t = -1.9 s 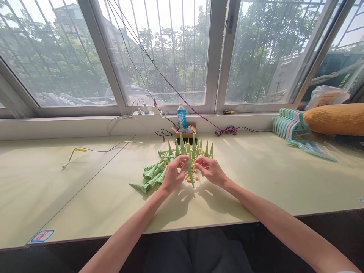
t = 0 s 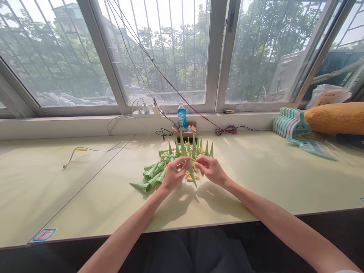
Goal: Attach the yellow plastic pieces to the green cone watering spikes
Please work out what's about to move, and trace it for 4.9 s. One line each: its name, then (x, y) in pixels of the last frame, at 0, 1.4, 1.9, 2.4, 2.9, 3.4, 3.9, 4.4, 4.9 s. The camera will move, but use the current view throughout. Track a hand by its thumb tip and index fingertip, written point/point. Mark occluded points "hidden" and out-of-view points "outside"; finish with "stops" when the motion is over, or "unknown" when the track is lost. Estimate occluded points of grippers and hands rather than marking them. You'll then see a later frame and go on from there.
green cone watering spike: (192, 174) (195, 169) (197, 169) (195, 164) stops
small yellow plastic piece: (194, 164) (196, 158) stops
left hand: (190, 163)/(193, 160) (193, 158)/(195, 156) (194, 158)/(197, 156) (199, 163)/(201, 156) (200, 164)/(200, 157) stops
right hand: (194, 164)/(196, 166) (198, 160)/(197, 159) (200, 160)/(200, 158) (201, 159)/(201, 161) (201, 158)/(206, 169) (199, 161)/(202, 166) (200, 157)/(207, 168) (199, 160)/(202, 166) (198, 160)/(202, 167)

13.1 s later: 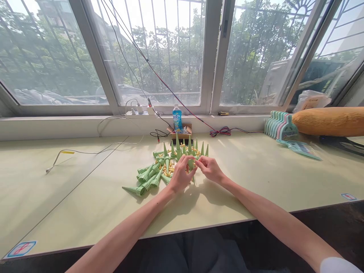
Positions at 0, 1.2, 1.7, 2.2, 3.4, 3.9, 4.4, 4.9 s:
green cone watering spike: (191, 167) (195, 173) (195, 173) (197, 172) (193, 172) (191, 168) stops
left hand: (195, 167)/(195, 160) (200, 174)/(202, 163) (199, 173)/(202, 163) (200, 169)/(198, 161) (198, 168)/(196, 162) (194, 168)/(195, 162) (193, 169)/(195, 161) (196, 168)/(197, 162)

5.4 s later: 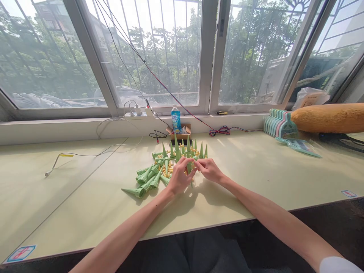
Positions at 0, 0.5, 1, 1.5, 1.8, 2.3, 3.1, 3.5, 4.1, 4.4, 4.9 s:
green cone watering spike: (189, 168) (190, 169) (191, 168) (196, 172) (196, 164) (193, 164) (195, 163) (199, 165) (200, 165) (201, 165) (202, 163)
left hand: (195, 169)/(196, 163) (196, 169)/(196, 162) (196, 167)/(195, 160) (194, 164)/(195, 158) (193, 168)/(197, 160) (195, 167)/(194, 168) (195, 170)/(194, 172) (190, 166)/(193, 163) stops
right hand: (194, 161)/(203, 171) (194, 161)/(202, 172) (196, 157)/(203, 170) (196, 157)/(202, 167) (199, 154)/(203, 167) (199, 154)/(203, 163) (192, 166)/(196, 167) (199, 158)/(204, 163) (200, 158)/(204, 163) (201, 158)/(204, 162) (204, 154)/(207, 150)

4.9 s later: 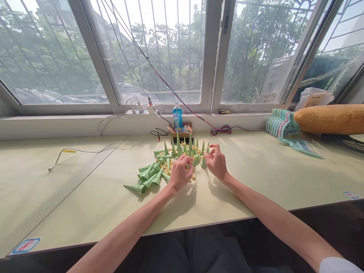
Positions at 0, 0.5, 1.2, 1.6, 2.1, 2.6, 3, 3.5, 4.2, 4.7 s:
green cone watering spike: hidden hidden (190, 169) (192, 165) (193, 165) (193, 165) (194, 162) (198, 156) (194, 160) (178, 160)
left hand: (191, 165)/(194, 163) (193, 165)/(196, 165) (193, 167)/(197, 168) (195, 169)/(197, 164) (195, 169)/(197, 162) (193, 169)/(196, 162) (193, 168)/(196, 162) (195, 160)/(190, 155) (194, 159)/(194, 163) (184, 153)/(185, 158)
right hand: (206, 152)/(208, 148) (197, 164)/(193, 156) (196, 167)/(193, 160) (196, 167)/(193, 158) (197, 167)/(193, 160) (197, 162)/(194, 157) (197, 160)/(195, 156) (203, 153)/(204, 150) (198, 157)/(198, 158) (191, 177)/(193, 179)

